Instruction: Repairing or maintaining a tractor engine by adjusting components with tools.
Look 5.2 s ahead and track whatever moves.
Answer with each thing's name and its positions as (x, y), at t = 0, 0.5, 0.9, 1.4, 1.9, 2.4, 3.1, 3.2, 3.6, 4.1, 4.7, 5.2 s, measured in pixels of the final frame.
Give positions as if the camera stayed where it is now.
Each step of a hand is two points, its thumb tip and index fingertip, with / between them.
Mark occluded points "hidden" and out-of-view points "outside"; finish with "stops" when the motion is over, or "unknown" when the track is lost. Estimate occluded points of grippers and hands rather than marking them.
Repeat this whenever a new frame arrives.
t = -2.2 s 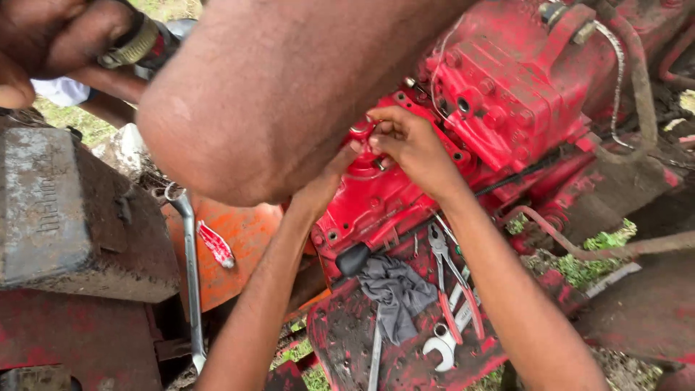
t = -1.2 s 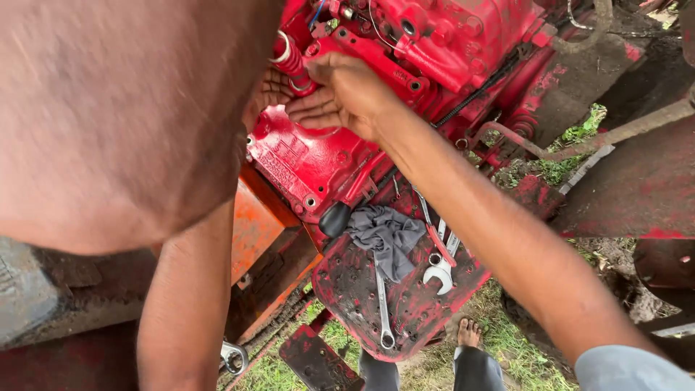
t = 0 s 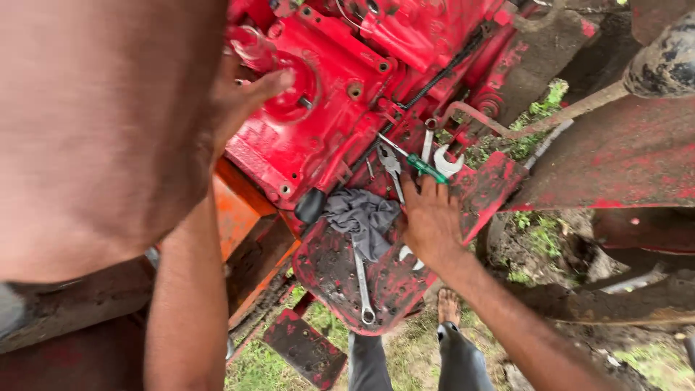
red-handled pliers: (400, 190) (349, 211) (275, 109) (261, 115) (267, 115) (271, 119) (257, 111) (293, 112) (285, 122) (300, 118) (270, 122) (266, 119)
red gear lever with spring and domed cap: (266, 63) (253, 77) (253, 72) (247, 84) (233, 58) (235, 64) (232, 63) (238, 70) (243, 68) (251, 71) hidden hidden
left hand: (201, 61)/(226, 37) (107, 78)/(140, 39) (103, 90)/(118, 56) (118, 70)/(139, 41) (173, 35)/(157, 6) (232, 24)/outside (231, 18)/outside (232, 20)/outside (229, 45)/(181, 13) (209, 119)/(172, 90) unknown
right hand: (401, 222)/(407, 177) (358, 219)/(348, 195) (252, 139)/(257, 127) (240, 139)/(246, 126) (247, 139)/(249, 134) (248, 143)/(250, 140) (230, 142)/(232, 143) (247, 127)/(249, 131) (242, 145)/(246, 144) (252, 137)/(257, 146) (232, 144)/(235, 144) (238, 147)/(246, 148)

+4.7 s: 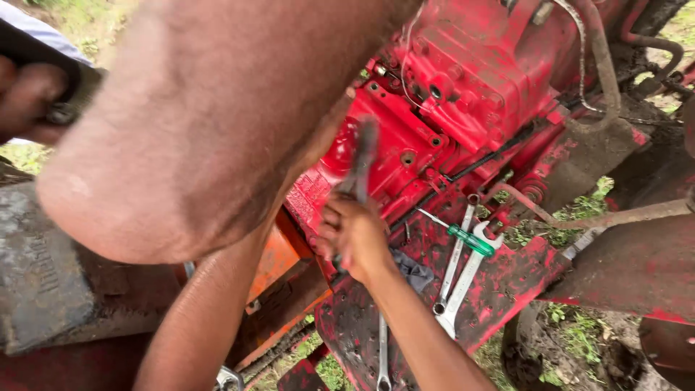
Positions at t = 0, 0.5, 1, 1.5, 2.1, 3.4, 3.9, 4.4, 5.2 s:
red-handled pliers: (357, 182) (352, 178) (355, 185) (444, 257) (413, 284) stops
green-handled screwdriver: (456, 231) (456, 231) (456, 231) (456, 231) (442, 241) (375, 162) (382, 158) (370, 155) (378, 143)
red gear lever with spring and domed cap: hidden hidden hidden (329, 135) (331, 139) (347, 120) (353, 128) (346, 133) (349, 123)
right hand: (328, 196)/(330, 197) (330, 199)/(336, 201) (338, 205)/(333, 203) (432, 294)/(438, 266) (433, 275)/(438, 248) (376, 175)/(377, 163) (377, 194)/(375, 181) (366, 194)/(362, 183) (378, 174)/(371, 162)

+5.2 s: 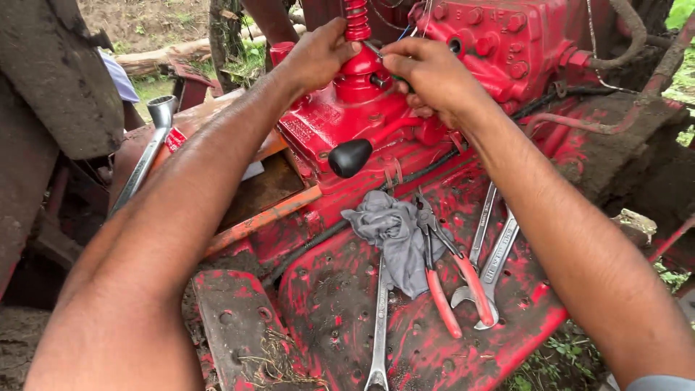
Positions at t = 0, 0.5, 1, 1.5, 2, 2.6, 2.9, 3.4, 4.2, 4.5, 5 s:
green-handled screwdriver: (389, 63) (386, 60) (388, 56) (384, 60) (389, 48) (399, 61) (398, 58) (400, 60) (393, 59) stops
red gear lever with spring and domed cap: (358, 39) (359, 44) (356, 36) (355, 33) stops
left hand: (360, 44)/(354, 32) (356, 47)/(349, 36) (354, 42)/(345, 14) (340, 44)/(335, 18) (332, 39)/(349, 6) (335, 51)/(353, 9) (335, 41)/(353, 9) (357, 43)/(338, 24) (356, 43)/(348, 30) stops
right hand: (388, 61)/(380, 58) (388, 70)/(392, 59) (381, 58)/(389, 61) (381, 67)/(394, 68) (380, 53)/(393, 54) (392, 69)/(401, 52) (394, 71)/(388, 45) (396, 73)/(382, 48) stops

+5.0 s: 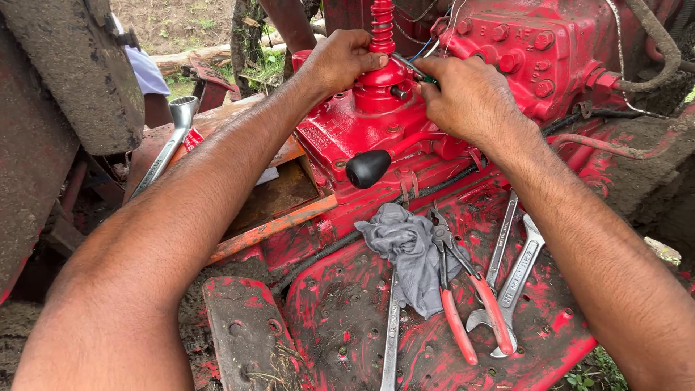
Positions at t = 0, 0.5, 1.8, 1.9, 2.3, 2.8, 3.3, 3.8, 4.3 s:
green-handled screwdriver: (421, 75) (421, 76) (433, 71) (432, 73) (422, 71) (420, 71) (406, 61) (412, 72) (424, 72)
red gear lever with spring and domed cap: (382, 49) (383, 48) (383, 46) (385, 47) (382, 45) (384, 46) (383, 42) (387, 37) (384, 34)
left hand: (388, 60)/(383, 49) (389, 60)/(382, 46) (389, 59)/(387, 48) (388, 58)/(388, 50) (383, 55)/(388, 43) (386, 55)/(389, 46) (386, 54)/(387, 46) (385, 50)/(391, 35) (384, 46)/(384, 24)
right hand: (425, 89)/(414, 64) (424, 88)/(417, 65) (428, 90)/(417, 60) (424, 87)/(414, 57) (414, 84)/(404, 53) (421, 84)/(407, 55) (413, 86)/(404, 53) (405, 78)/(400, 54) (406, 81)/(404, 47)

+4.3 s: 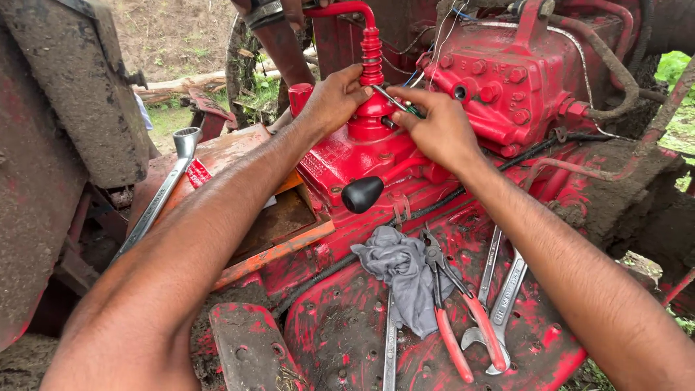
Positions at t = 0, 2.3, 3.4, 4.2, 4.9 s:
green-handled screwdriver: (408, 109) (411, 122) hidden (407, 124) (428, 114)
red gear lever with spring and domed cap: (371, 78) (374, 109) (375, 113) (385, 92) (385, 89)
small metal pin: (389, 123) (394, 137) (410, 134) (408, 131) (405, 128)
left hand: (373, 88)/(371, 69) (378, 83)/(372, 87) (374, 90)/(372, 107) (395, 85)/(377, 102) (397, 79)/(379, 98)
right hand: (394, 118)/(389, 89) (397, 137)/(402, 133) (421, 128)/(430, 138) (412, 133)/(420, 122) (409, 130)/(414, 126)

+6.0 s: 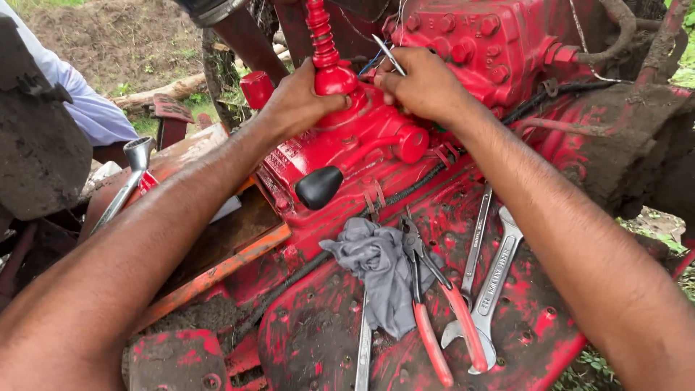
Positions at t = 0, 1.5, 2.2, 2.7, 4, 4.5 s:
green-handled screwdriver: (400, 70) (458, 197) (456, 168) (397, 105) (442, 187) (463, 218)
red gear lever with spring and domed cap: (328, 60) hidden (353, 102) stops
grey cloth rag: (376, 267) (376, 267) (376, 267) (376, 267) (403, 245) (397, 269)
right hand: (381, 79)/(381, 83) (466, 224)/(482, 209) (460, 175)/(468, 165) (396, 111)/(401, 101) (449, 228)/(467, 194) (464, 266)/(475, 248)

